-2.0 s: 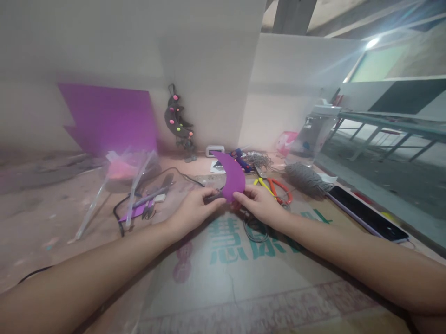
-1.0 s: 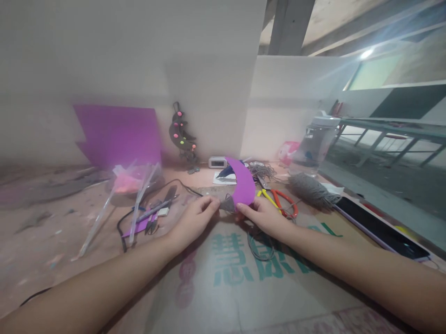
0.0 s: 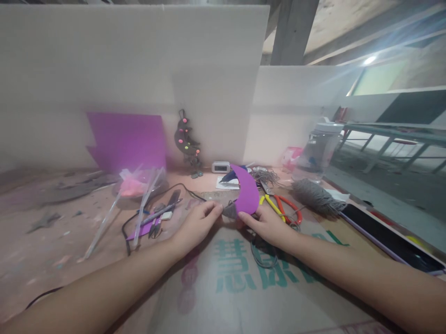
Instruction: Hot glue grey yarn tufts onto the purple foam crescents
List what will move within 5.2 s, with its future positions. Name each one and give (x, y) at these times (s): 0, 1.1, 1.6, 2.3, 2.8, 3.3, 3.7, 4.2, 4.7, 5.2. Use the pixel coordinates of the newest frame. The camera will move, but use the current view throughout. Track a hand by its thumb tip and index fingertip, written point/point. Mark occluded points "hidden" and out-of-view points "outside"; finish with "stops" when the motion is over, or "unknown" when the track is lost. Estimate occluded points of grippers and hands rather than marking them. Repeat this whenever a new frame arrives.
purple foam crescent: (248, 192) (242, 189) (248, 194) (252, 195) (240, 241) (238, 234) (242, 237) (245, 242) stops
left hand: (223, 205)/(219, 219) (227, 211)/(224, 218) (229, 217)/(227, 222) (230, 218)/(227, 223) (223, 210)/(221, 220) (219, 205)/(218, 213) (223, 209)/(221, 220) stops
right hand: (238, 213)/(240, 226) (238, 213)/(240, 222) (238, 217)/(241, 222) (238, 218)/(242, 218) (240, 223)/(231, 213) (239, 210)/(246, 223) stops

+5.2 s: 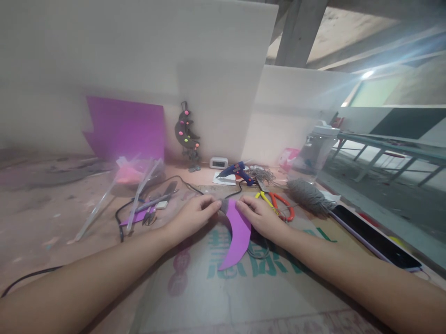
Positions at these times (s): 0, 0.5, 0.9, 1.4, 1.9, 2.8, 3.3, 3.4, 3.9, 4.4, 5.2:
purple foam crescent: (240, 232) (242, 231) (243, 233) (242, 229) (241, 228) (241, 230) (241, 229) (241, 229) (237, 218) stops
blue hot glue gun: (236, 169) (236, 169) (236, 169) (236, 169) (236, 170) (241, 161) (265, 170) (268, 178) (272, 198) (264, 203) (261, 207)
left hand: (222, 202)/(216, 215) (214, 201)/(216, 214) (221, 203)/(216, 215) (219, 201)/(215, 214) (219, 201)/(215, 214) (220, 203)/(216, 215) (220, 201)/(216, 213) (220, 201)/(216, 213) (215, 195)/(211, 209) stops
right hand: (237, 203)/(243, 214) (238, 201)/(244, 212) (237, 202)/(243, 213) (251, 186)/(249, 181) (245, 178)/(245, 171) (239, 170)/(236, 171) (255, 178)/(255, 180) (257, 186)/(258, 189) (262, 203)/(261, 208) (256, 209)/(252, 209) (254, 213)/(254, 213)

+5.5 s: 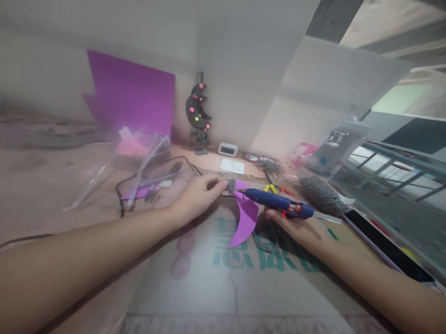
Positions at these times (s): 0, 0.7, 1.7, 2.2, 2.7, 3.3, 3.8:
blue hot glue gun: (279, 203) (275, 209) (273, 210) (271, 209) (272, 209) stops

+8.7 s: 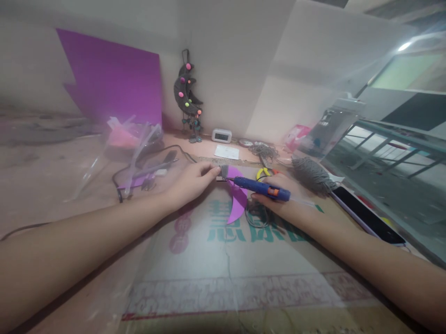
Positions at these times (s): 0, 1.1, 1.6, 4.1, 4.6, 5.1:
purple foam crescent: (239, 196) (240, 197) (241, 199) (242, 202) (242, 203) (243, 205)
blue hot glue gun: (262, 188) (264, 184) (264, 182) (244, 144) stops
left hand: (220, 169)/(215, 181) (222, 172)/(217, 183) (223, 173)/(217, 185) stops

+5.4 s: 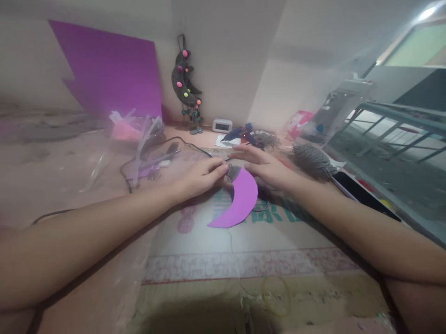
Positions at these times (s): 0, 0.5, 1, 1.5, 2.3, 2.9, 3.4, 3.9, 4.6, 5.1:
purple foam crescent: (245, 196) (245, 202) (245, 194) (244, 203) (245, 208) (242, 183) (241, 189) (242, 195) (243, 201) (242, 184)
loose grey yarn strand: (263, 202) (264, 199) (262, 195) (265, 188) (263, 189) (260, 199) stops
left hand: (229, 167)/(223, 180) (231, 172)/(228, 183) (228, 166)/(220, 179) (231, 172)/(223, 184) (233, 176)/(223, 188) (222, 155)/(216, 170) (227, 163)/(218, 177) (231, 169)/(222, 182) (232, 173)/(222, 185) (225, 161)/(218, 174)
right hand: (243, 168)/(233, 148) (242, 161)/(234, 157) (258, 173)/(247, 167) (253, 167)/(250, 169) (244, 163)/(239, 165) (243, 158)/(246, 171) (248, 156)/(247, 163) (238, 169)/(233, 161) (237, 167)/(239, 171) (249, 154)/(242, 157)

